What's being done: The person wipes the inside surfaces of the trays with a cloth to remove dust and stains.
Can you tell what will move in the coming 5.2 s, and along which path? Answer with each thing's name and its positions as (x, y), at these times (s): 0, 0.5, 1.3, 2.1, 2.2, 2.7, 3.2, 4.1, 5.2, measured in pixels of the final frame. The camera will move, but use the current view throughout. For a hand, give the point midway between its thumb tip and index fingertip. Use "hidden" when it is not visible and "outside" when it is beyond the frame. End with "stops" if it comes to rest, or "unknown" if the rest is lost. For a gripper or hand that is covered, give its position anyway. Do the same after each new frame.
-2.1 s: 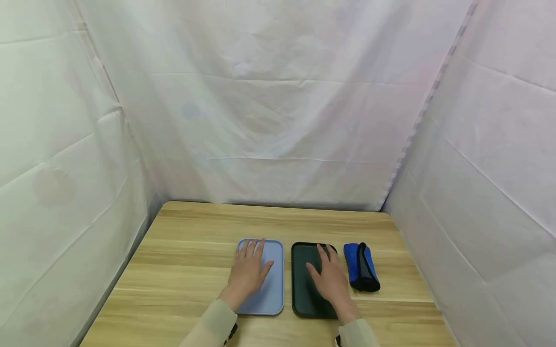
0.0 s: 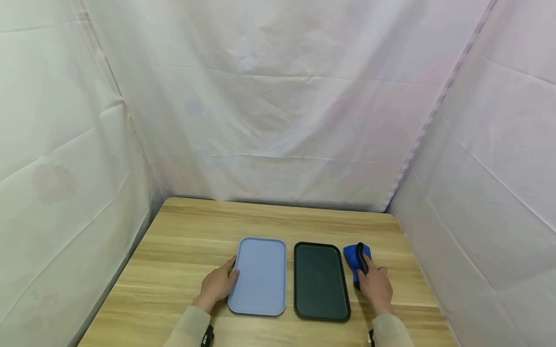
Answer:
blue cloth with black trim: (359, 263) (360, 262) (319, 267) (286, 261) (283, 259) (276, 258) (274, 258) (267, 256) (255, 256)
right hand: (364, 264) (366, 261) (325, 266) (290, 260) (287, 259) (278, 256) (274, 256) (265, 255) (253, 254)

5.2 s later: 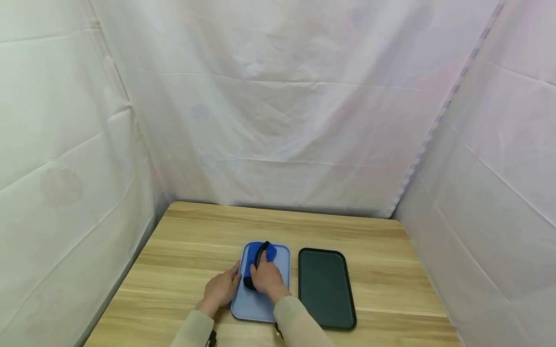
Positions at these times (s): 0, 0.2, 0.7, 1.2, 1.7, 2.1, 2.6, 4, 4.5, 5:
blue cloth with black trim: (259, 261) (257, 261) (254, 263) (253, 268) (253, 273) (253, 277) (252, 280) (257, 282) (264, 284) (269, 285)
right hand: (257, 259) (256, 259) (254, 263) (253, 268) (253, 275) (248, 277) (246, 280) (250, 286) (257, 287) (263, 288)

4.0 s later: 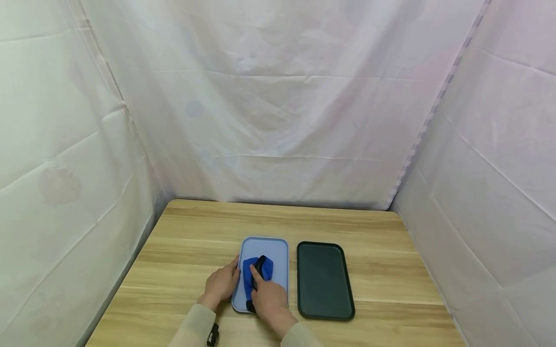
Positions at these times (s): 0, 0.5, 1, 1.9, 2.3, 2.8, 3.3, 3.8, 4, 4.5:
blue cloth with black trim: (256, 277) (263, 278) (268, 279) (271, 278) (270, 276) (270, 270) (270, 264) (272, 259) stops
right hand: (249, 280) (256, 282) (262, 282) (266, 283) (265, 278) (265, 272) (266, 265) (268, 260) stops

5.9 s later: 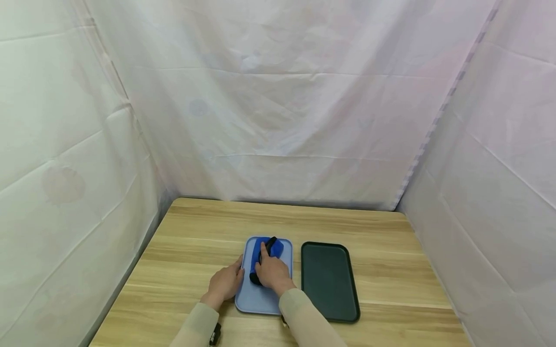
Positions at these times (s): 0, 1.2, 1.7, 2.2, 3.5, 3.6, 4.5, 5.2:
blue cloth with black trim: (265, 257) (258, 257) (257, 261) (257, 265) (256, 274) (257, 275) (264, 277) (271, 278)
right hand: (258, 255) (251, 257) (251, 260) (249, 265) (246, 278) (247, 278) (255, 281) (264, 283)

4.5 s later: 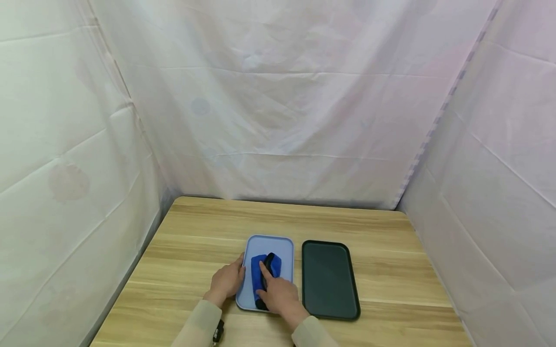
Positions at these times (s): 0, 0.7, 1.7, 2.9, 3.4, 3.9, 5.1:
blue cloth with black trim: (265, 275) (272, 276) (276, 273) (277, 259) (277, 257) (275, 257) (262, 255)
right hand: (256, 279) (266, 281) (269, 277) (271, 261) (271, 258) (266, 257) (254, 252)

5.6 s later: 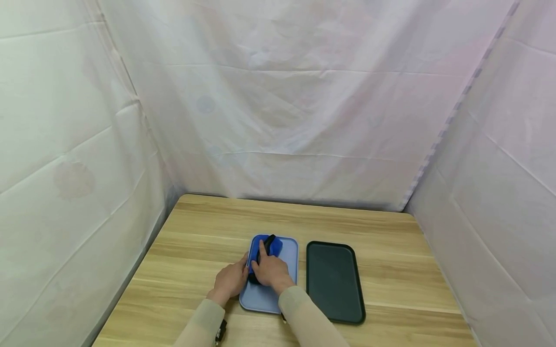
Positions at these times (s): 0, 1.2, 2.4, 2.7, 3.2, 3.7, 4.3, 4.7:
blue cloth with black trim: (263, 255) (262, 260) (260, 273) (261, 273) (264, 275) (269, 276) (276, 278) (278, 278)
right hand: (255, 253) (255, 261) (252, 275) (253, 275) (256, 277) (262, 280) (269, 281) (272, 281)

